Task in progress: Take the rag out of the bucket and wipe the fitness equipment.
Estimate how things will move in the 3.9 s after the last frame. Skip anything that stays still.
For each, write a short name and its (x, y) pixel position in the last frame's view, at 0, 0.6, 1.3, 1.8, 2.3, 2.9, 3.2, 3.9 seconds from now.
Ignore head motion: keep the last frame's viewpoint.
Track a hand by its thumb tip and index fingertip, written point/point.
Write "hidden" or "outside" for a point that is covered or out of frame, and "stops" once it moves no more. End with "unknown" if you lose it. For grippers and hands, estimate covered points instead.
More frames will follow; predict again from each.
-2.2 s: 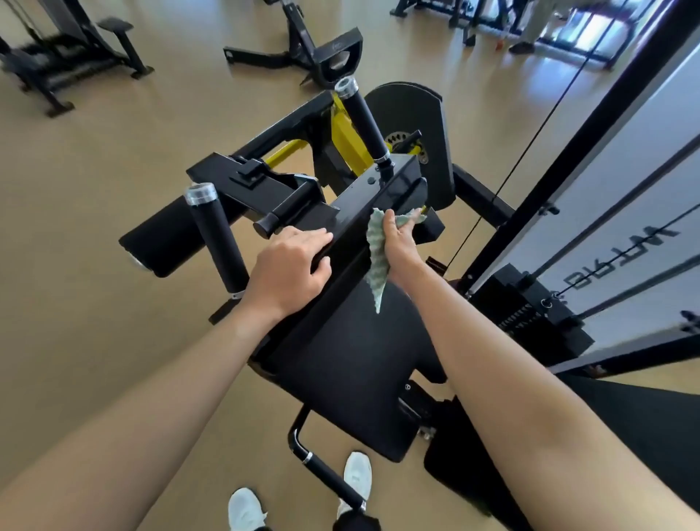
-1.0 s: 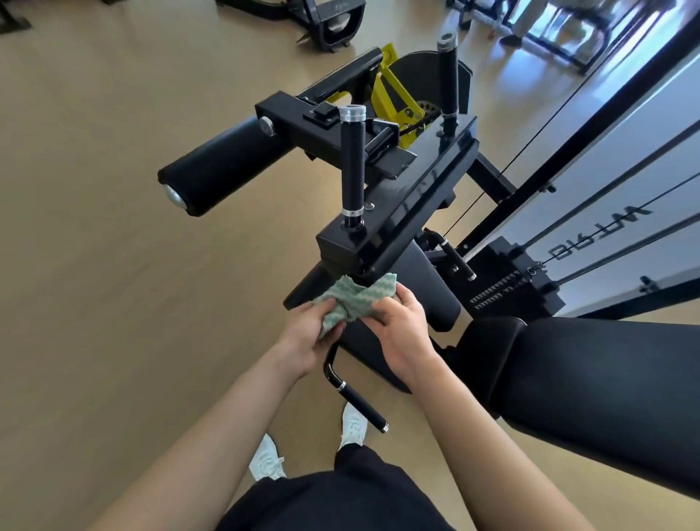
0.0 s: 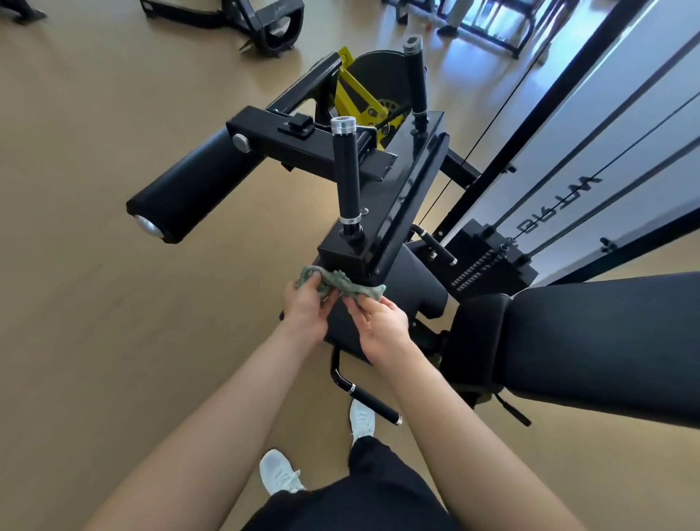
green striped rag: (339, 284) (338, 298) (146, 222) (148, 211) (147, 190) (168, 188) (187, 171) (169, 184)
left hand: (320, 274)/(320, 273) (309, 282)/(316, 285) (157, 235)/(152, 227) (129, 202)/(131, 195) (133, 168)/(139, 158) (158, 188)/(177, 174) (184, 163)/(205, 156) (147, 175)/(176, 178)
right hand: (357, 297)/(359, 291) (370, 308)/(362, 309) (169, 225)/(159, 200) (157, 213)/(158, 212) (182, 174)/(189, 166) (158, 187)/(185, 181) (188, 167)/(219, 165) (157, 182)/(191, 192)

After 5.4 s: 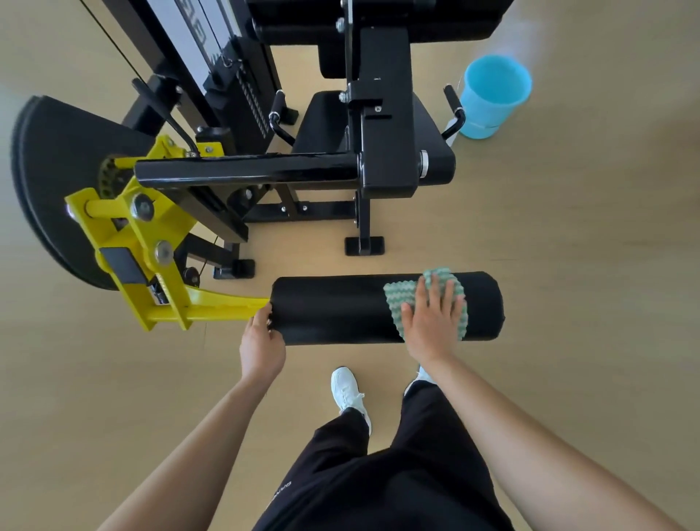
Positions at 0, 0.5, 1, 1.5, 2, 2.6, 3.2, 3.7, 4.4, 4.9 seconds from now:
green striped rag: (427, 303) (319, 308) (435, 306) (379, 303) (311, 313) (455, 301) (358, 309) (336, 311) (345, 308) (337, 305)
left hand: (268, 333)/(267, 306) (262, 350)/(273, 321) (283, 297)/(266, 289) (278, 309)/(272, 294) (263, 325)/(278, 317) (287, 287)/(272, 284) (270, 324)/(268, 306) (267, 338)/(278, 329) (272, 324)/(270, 312) (263, 337)/(278, 315)
right hand: (408, 301)/(425, 277) (291, 324)/(285, 288) (427, 292)/(453, 272) (355, 290)/(365, 270) (295, 319)/(293, 286) (454, 293)/(480, 276) (337, 299)/(349, 273) (324, 316)/(335, 281) (324, 297)/(329, 275) (337, 281)/(347, 274)

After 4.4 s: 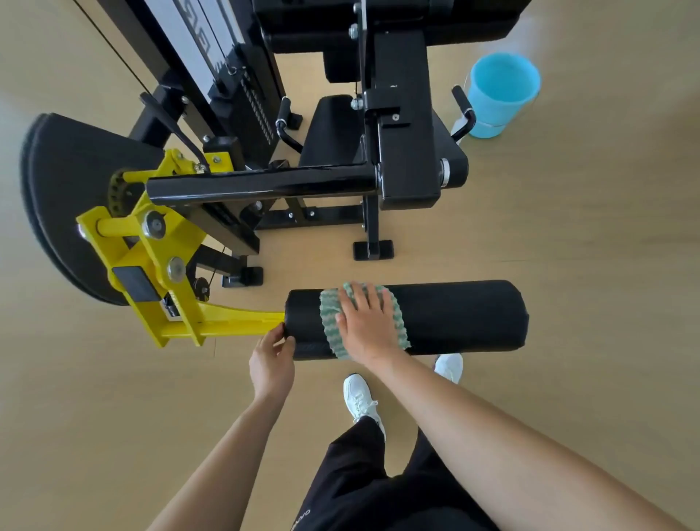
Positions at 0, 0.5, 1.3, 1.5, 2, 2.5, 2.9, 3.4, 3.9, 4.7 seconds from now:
green striped rag: (362, 321) (353, 317) (395, 316) (447, 313) (402, 317) (479, 321) (399, 322) (454, 315) (483, 297) (474, 305)
left hand: (288, 339)/(285, 326) (279, 354)/(294, 331) (292, 326)/(278, 310) (319, 316)/(284, 304) (320, 306)/(286, 296) (321, 310)/(286, 297) (323, 340)/(285, 327) (327, 334)/(280, 311) (340, 321)/(293, 295) (339, 331)/(293, 302)
right hand: (340, 311)/(344, 287) (353, 293)/(361, 285) (394, 308)/(404, 289) (454, 304)/(470, 287) (382, 328)/(399, 294) (470, 311)/(511, 301) (367, 322)/(372, 292) (447, 311)/(470, 287) (459, 297)/(479, 282) (438, 304)/(455, 284)

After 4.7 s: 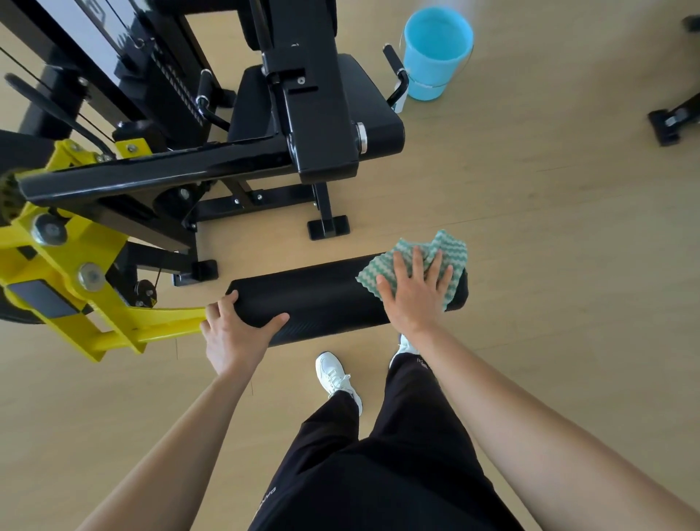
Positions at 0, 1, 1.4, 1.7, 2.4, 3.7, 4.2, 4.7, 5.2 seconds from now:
green striped rag: (417, 270) (293, 300) (253, 304) (308, 295) (285, 296) (421, 270) (424, 269) (441, 279) (433, 271)
left hand: (284, 316)/(232, 293) (324, 297)/(316, 267) (276, 286)/(267, 273) (347, 288)/(340, 263) (324, 279)/(316, 263) (421, 284)/(434, 254) (358, 279)/(344, 260) (367, 284)/(349, 259) (374, 306)/(353, 259)
right hand: (381, 275)/(398, 252) (375, 258)/(388, 245) (378, 278)/(392, 259) (382, 305)/(397, 272) (383, 309)/(397, 275) (456, 302)/(463, 264) (379, 282)/(390, 252) (401, 304)/(411, 269) (409, 281)/(435, 245)

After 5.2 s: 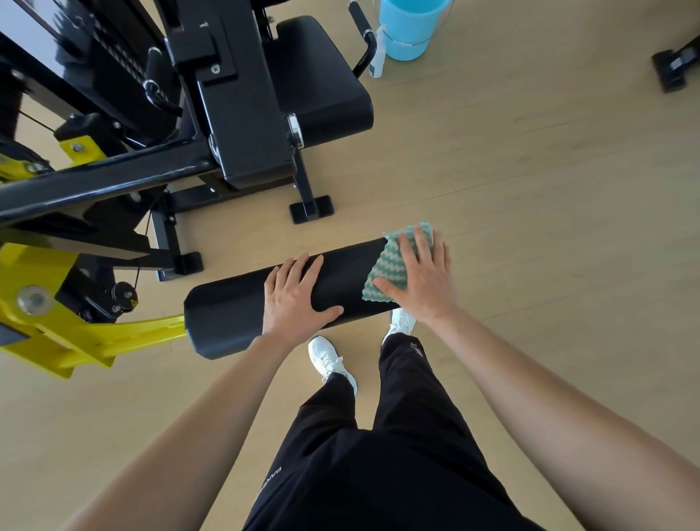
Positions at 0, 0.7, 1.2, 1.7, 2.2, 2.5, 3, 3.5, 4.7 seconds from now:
green striped rag: (401, 264) (391, 268) (372, 270) (276, 297) (330, 278) (354, 274) (403, 261) (409, 263) (596, 28)
left hand: (340, 305)/(316, 257) (276, 294)/(254, 270) (256, 314)/(245, 287) (195, 323)/(186, 308) (191, 324)/(180, 309) (229, 314)/(216, 290) (357, 282)/(344, 249) (383, 273)/(357, 248) (594, 37)/(581, 37)
right hand: (375, 278)/(404, 234) (346, 265)/(361, 244) (331, 257)/(349, 244) (229, 311)/(233, 279) (307, 275)/(320, 256) (331, 274)/(343, 253) (399, 245)/(406, 231) (410, 272)/(392, 244) (608, 29)/(584, 32)

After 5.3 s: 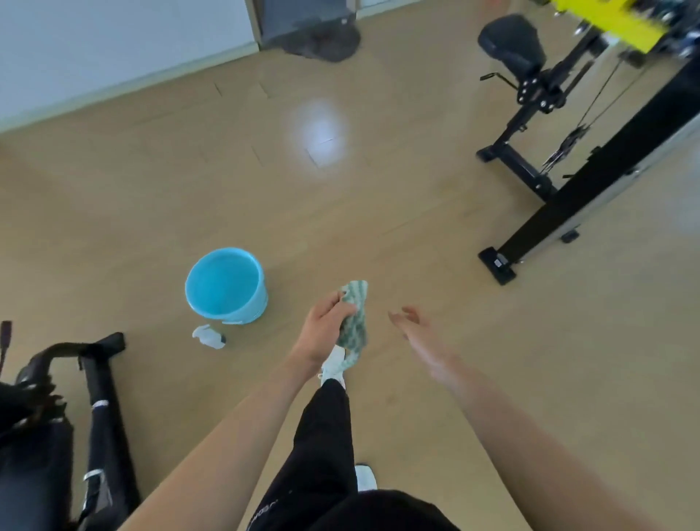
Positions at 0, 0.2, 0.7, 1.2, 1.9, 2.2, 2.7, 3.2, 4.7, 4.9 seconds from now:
green striped rag: (352, 321) (381, 235) (444, 105) outside outside outside outside outside outside outside
left hand: (354, 307)/(344, 322) (383, 215)/(382, 224) (454, 77)/(441, 82) outside outside outside outside outside outside outside
right hand: (388, 311)/(396, 310) (396, 226)/(405, 209) (469, 93)/(465, 102) outside outside outside outside outside outside outside

